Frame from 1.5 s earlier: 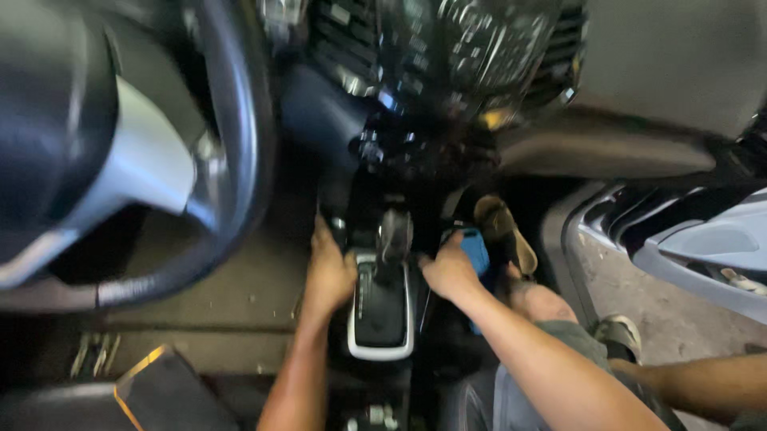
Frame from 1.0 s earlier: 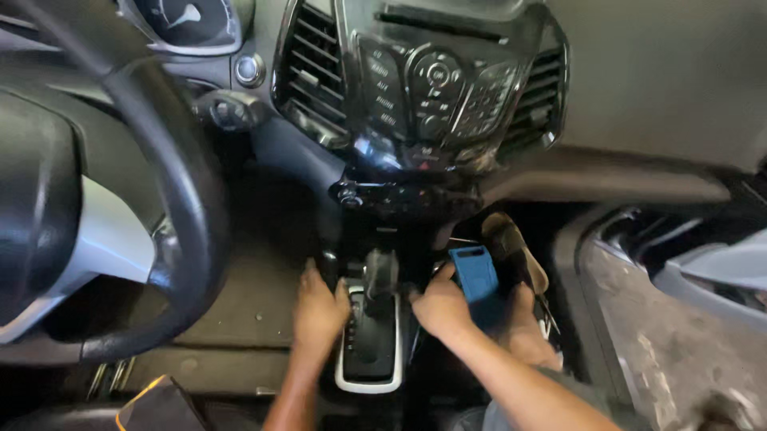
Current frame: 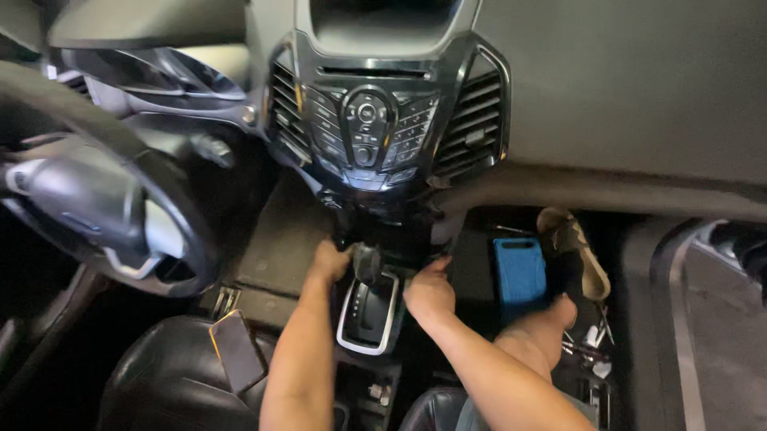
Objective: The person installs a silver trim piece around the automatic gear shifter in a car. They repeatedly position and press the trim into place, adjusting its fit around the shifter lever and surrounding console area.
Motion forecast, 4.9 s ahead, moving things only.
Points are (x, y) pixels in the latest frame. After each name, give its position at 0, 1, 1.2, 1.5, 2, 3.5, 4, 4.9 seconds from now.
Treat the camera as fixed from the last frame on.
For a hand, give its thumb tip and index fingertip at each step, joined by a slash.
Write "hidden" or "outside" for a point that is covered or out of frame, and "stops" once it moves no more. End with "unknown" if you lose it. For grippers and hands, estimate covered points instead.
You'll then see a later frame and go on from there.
silver shifter trim ring: (368, 311) (368, 311) (368, 311) (368, 311) (368, 311) (375, 308) (385, 270) (377, 269)
glossy black console surround panel: (372, 304) (373, 297) (376, 299) (379, 291) (370, 284) (381, 291) (381, 291) (381, 279)
left hand: (355, 245)/(341, 239) (328, 273)/(335, 270) (327, 296)/(333, 290) (336, 312)/(340, 325) (385, 335)/(353, 327) (352, 289)/(351, 290) (355, 266)/(346, 255) (356, 263)/(340, 258)
right hand: (412, 278)/(453, 252) (403, 279)/(445, 268) (401, 292)/(436, 284) (403, 288)/(439, 281) (390, 325)/(409, 310) (392, 336)/(399, 345) (405, 293)/(410, 298) (419, 247)/(447, 248)

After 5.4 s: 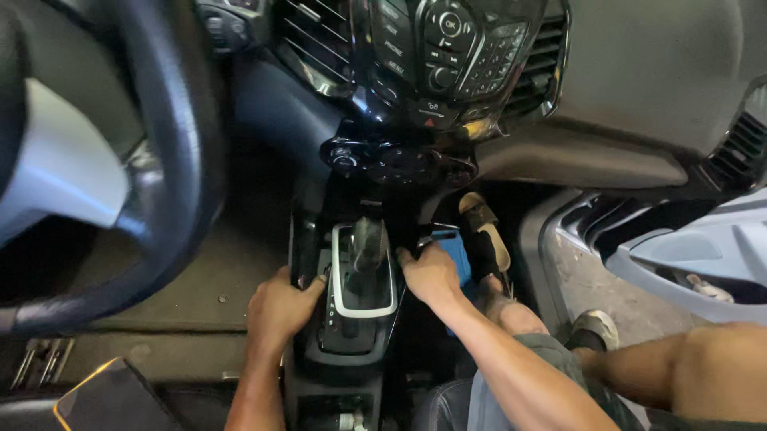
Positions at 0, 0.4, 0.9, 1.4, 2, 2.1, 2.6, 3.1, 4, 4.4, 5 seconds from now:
glossy black console surround panel: (352, 295) (348, 299) (358, 314) (349, 289) (321, 307) (321, 307) (321, 307) (321, 307) (331, 286) (331, 296) (339, 292)
left hand: (323, 276)/(300, 279) (319, 279)/(290, 286) (319, 282)/(283, 276) (299, 278)/(277, 291) (305, 375)/(259, 389) (335, 380)/(279, 398) (280, 326)/(253, 349) (268, 223)/(280, 227) (265, 270)/(261, 294) (282, 274)/(271, 289) (302, 306)/(248, 307)
right hand: (399, 249)/(424, 248) (399, 245)/(418, 242) (399, 278)/(419, 264) (383, 266)/(418, 254) (386, 392)/(379, 350) (391, 379)/(374, 345) (398, 328)/(388, 320) (433, 272)/(413, 252) (407, 348)/(407, 341) (421, 326)/(425, 323) (454, 362)/(455, 348)

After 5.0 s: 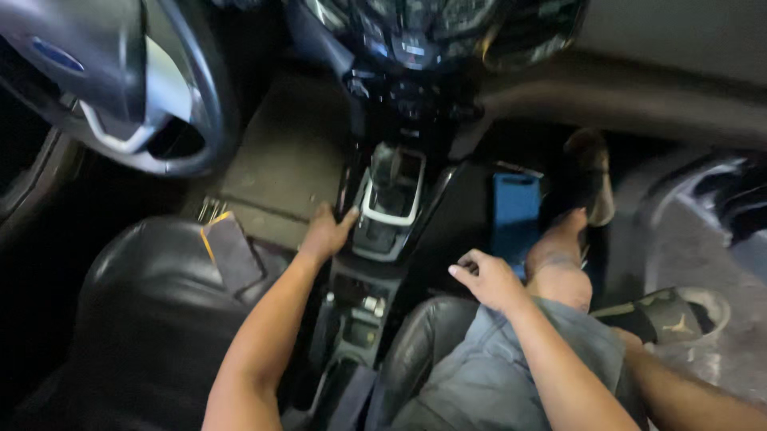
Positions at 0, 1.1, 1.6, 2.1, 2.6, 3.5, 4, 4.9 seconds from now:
glossy black console surround panel: (388, 206) (401, 191) (407, 194) (397, 197) (399, 200) (401, 196) (401, 193) (390, 205)
left hand: (355, 205)/(324, 201) (363, 201)/(355, 192) (373, 205)/(360, 202) (367, 193)/(358, 203) (368, 195)/(357, 202) (369, 191)/(353, 191) (372, 202)/(366, 187) (364, 206)/(360, 188)
right hand: (452, 270)/(462, 265) (424, 204)/(447, 214) (427, 210)/(448, 212) (484, 209)/(485, 212) (440, 228)/(444, 224) (333, 260)/(332, 256) (316, 200)/(341, 189) (305, 218)/(312, 199)

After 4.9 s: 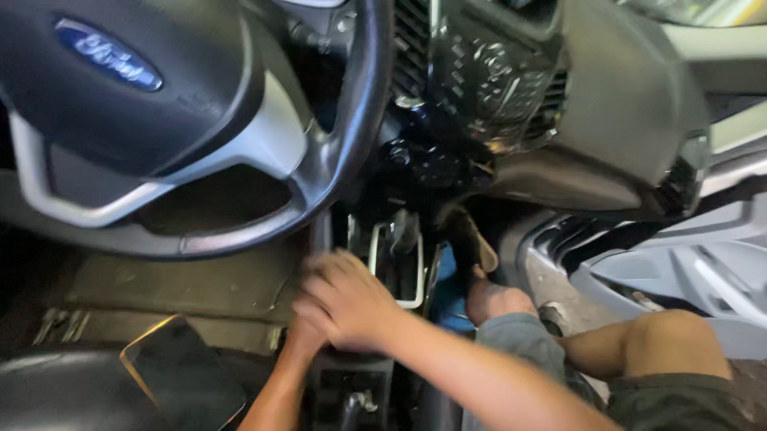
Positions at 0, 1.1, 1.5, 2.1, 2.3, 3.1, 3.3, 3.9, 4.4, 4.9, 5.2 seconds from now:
glossy black console surround panel: (386, 284) (381, 286) (378, 282) (379, 284) (378, 286) (363, 306) (361, 300) (367, 291) (358, 305) (381, 281) (376, 281)
left hand: (361, 288)/(341, 267) (361, 287)/(326, 294) (352, 281)/(324, 267) (350, 280)/(319, 264) (344, 283)/(314, 271) (389, 320)/(411, 287) (401, 321)/(415, 291) (420, 322)/(417, 300) (333, 286)/(294, 302) (356, 249)/(311, 234) (346, 249)/(319, 255)
right hand: (311, 311)/(315, 285) (411, 276)/(443, 252) (424, 265)/(442, 246) (420, 268)/(445, 244) (418, 271)/(445, 245) (410, 289)/(432, 267) (408, 287)/(425, 264) (413, 282)/(427, 259) (401, 290)/(424, 266) (403, 310)/(432, 288) (402, 304)/(425, 286)

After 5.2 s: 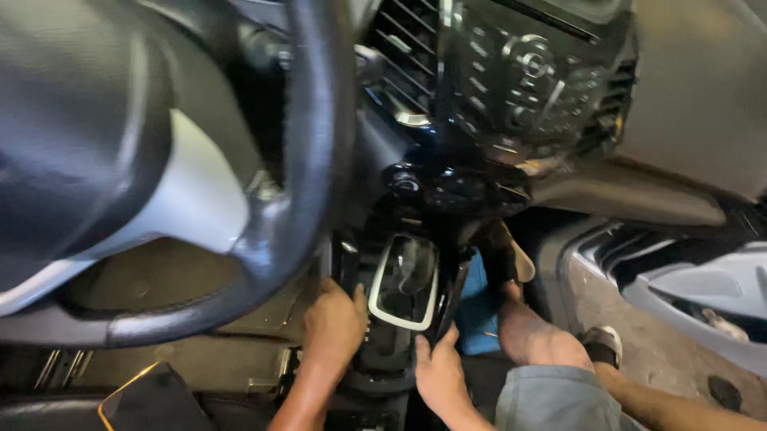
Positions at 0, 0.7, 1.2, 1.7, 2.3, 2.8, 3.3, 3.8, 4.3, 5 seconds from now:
silver shifter trim ring: (405, 281) (405, 281) (405, 281) (394, 293) (399, 286) (374, 302) (390, 299) (384, 336) stops
glossy black console surround panel: (393, 315) (386, 314) (377, 320) (376, 329) (372, 335) (377, 338) (374, 329) (375, 330) (371, 346) (373, 335)
left hand: (359, 286)/(332, 290) (355, 281)/(318, 265) (352, 283)/(311, 264) (338, 279)/(312, 264) (334, 281)/(307, 269) (335, 287)/(313, 273) (328, 277)/(309, 269) (321, 277)/(313, 265) (327, 292)/(315, 270) (323, 351)/(314, 328)
right hand: (422, 337)/(449, 315) (415, 339)/(439, 334) (412, 337)/(441, 329) (419, 339)/(406, 322) (415, 329)/(409, 305) (424, 278)/(423, 275) (434, 284)/(446, 297) (444, 285)/(450, 279) (429, 281)/(436, 281) (428, 344)/(401, 361)

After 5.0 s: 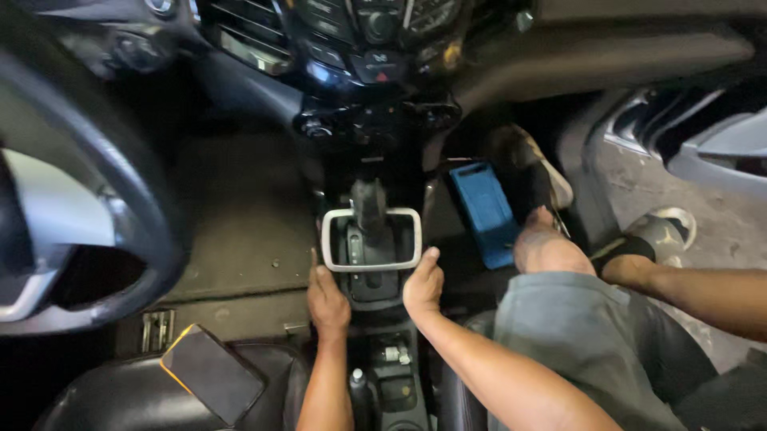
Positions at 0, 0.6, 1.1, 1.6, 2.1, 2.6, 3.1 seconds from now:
glossy black console surround panel: (372, 249) (370, 249) (367, 261) (355, 264) stops
left hand: (321, 266)/(316, 250) (321, 274)/(317, 257) (307, 283)/(307, 280) (303, 279)/(297, 269) (474, 330)/(435, 317) (483, 319)/(461, 326) (466, 326)/(443, 345)
right hand: (430, 250)/(413, 271) (426, 254)/(411, 274) (415, 187)/(431, 193) (392, 198)/(421, 186) (465, 281)/(452, 265) (472, 191)/(455, 178) (473, 211)/(441, 186)

